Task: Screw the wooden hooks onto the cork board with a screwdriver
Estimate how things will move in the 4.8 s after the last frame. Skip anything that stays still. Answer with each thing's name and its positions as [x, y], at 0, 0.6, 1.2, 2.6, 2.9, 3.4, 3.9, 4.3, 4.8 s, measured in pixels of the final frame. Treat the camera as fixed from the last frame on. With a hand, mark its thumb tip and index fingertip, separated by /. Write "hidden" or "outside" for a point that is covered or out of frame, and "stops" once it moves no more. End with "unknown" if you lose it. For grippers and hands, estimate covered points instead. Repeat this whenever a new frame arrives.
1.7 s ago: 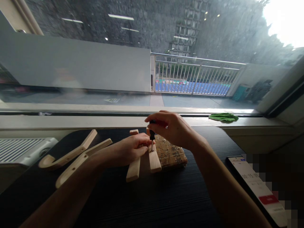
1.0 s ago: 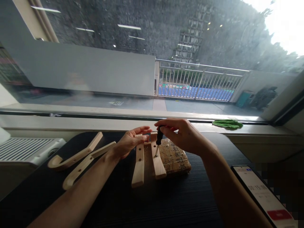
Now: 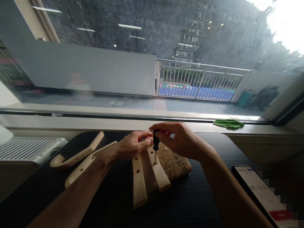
black and red screwdriver: [156, 141] [155, 143] [153, 143] [155, 148] [156, 148] stops
left hand: [154, 141]/[157, 142] [153, 142]/[155, 144] [153, 144]/[155, 148] [154, 143]/[150, 152] [152, 139]/[151, 149] [154, 140]/[154, 146] [153, 141]/[153, 147] [153, 141]/[155, 146] [150, 141]/[152, 139]
right hand: [161, 135]/[149, 132] [162, 136]/[148, 133] [155, 151]/[144, 134] [162, 142]/[149, 141] [161, 141]/[150, 139] [156, 141]/[153, 136] [162, 140]/[152, 140] [159, 139]/[154, 140] [161, 137]/[153, 137]

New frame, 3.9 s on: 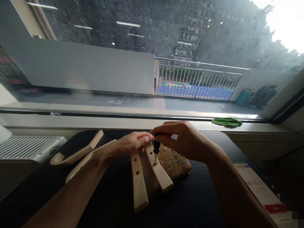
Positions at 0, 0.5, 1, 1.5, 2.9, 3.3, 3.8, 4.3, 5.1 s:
black and red screwdriver: [157, 145] [157, 144] [157, 144] [159, 144] [155, 147] [151, 149] [152, 149] [155, 148] [155, 148]
wooden hook: [159, 169] [158, 169] [158, 169] hidden hidden hidden hidden [154, 174] hidden
wooden hook: [138, 178] [138, 178] [138, 178] hidden hidden hidden hidden [134, 166] hidden
left hand: [152, 139]/[153, 145] [152, 138]/[154, 143] [149, 138]/[151, 137] unknown
right hand: [161, 137]/[151, 137] [158, 136]/[153, 137] [160, 135]/[152, 134] [161, 134]/[153, 134] [160, 141]/[149, 137] [157, 143]/[143, 140] [155, 143]/[145, 138] [158, 139]/[149, 139] [157, 139]/[151, 140]

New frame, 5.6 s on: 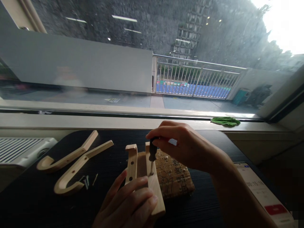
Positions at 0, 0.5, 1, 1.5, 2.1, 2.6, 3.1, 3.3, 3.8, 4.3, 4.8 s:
right hand: [159, 141]/[147, 139] [158, 145]/[145, 140] [154, 148]/[150, 142] [158, 146]/[145, 143] [150, 147]/[144, 142] [154, 145]/[148, 141] [158, 143]/[142, 140] [156, 145]/[141, 141] [146, 151]/[147, 143] [156, 149]/[140, 141] [146, 152]/[147, 142]

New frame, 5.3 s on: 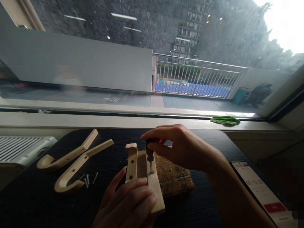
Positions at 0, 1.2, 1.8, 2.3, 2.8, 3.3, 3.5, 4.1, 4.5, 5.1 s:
right hand: [155, 145]/[142, 140] [152, 150]/[147, 142] [158, 143]/[143, 140] [151, 149]/[149, 144] [157, 147]/[143, 144] [154, 149]/[148, 145] [154, 149]/[149, 146] [155, 147]/[146, 141] [159, 146]/[144, 142] [152, 147]/[147, 144]

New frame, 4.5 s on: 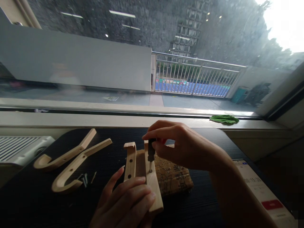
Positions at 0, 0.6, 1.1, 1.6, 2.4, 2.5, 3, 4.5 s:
right hand: [157, 145]/[142, 141] [150, 145]/[145, 143] [153, 146]/[144, 142] [150, 143]/[148, 142] [149, 150]/[153, 146] [148, 149]/[150, 147] [154, 145]/[144, 145] [147, 154]/[153, 148]

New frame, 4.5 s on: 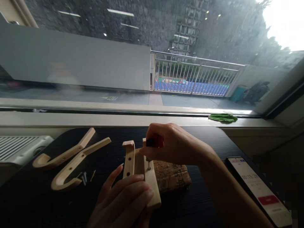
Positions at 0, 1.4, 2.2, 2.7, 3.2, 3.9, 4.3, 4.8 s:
right hand: [145, 151]/[151, 146] [149, 148]/[141, 145] [147, 153]/[148, 148] [145, 150]/[140, 145] [154, 143]/[140, 137] [141, 151]/[145, 143] [155, 144]/[143, 141] [148, 144]/[141, 141]

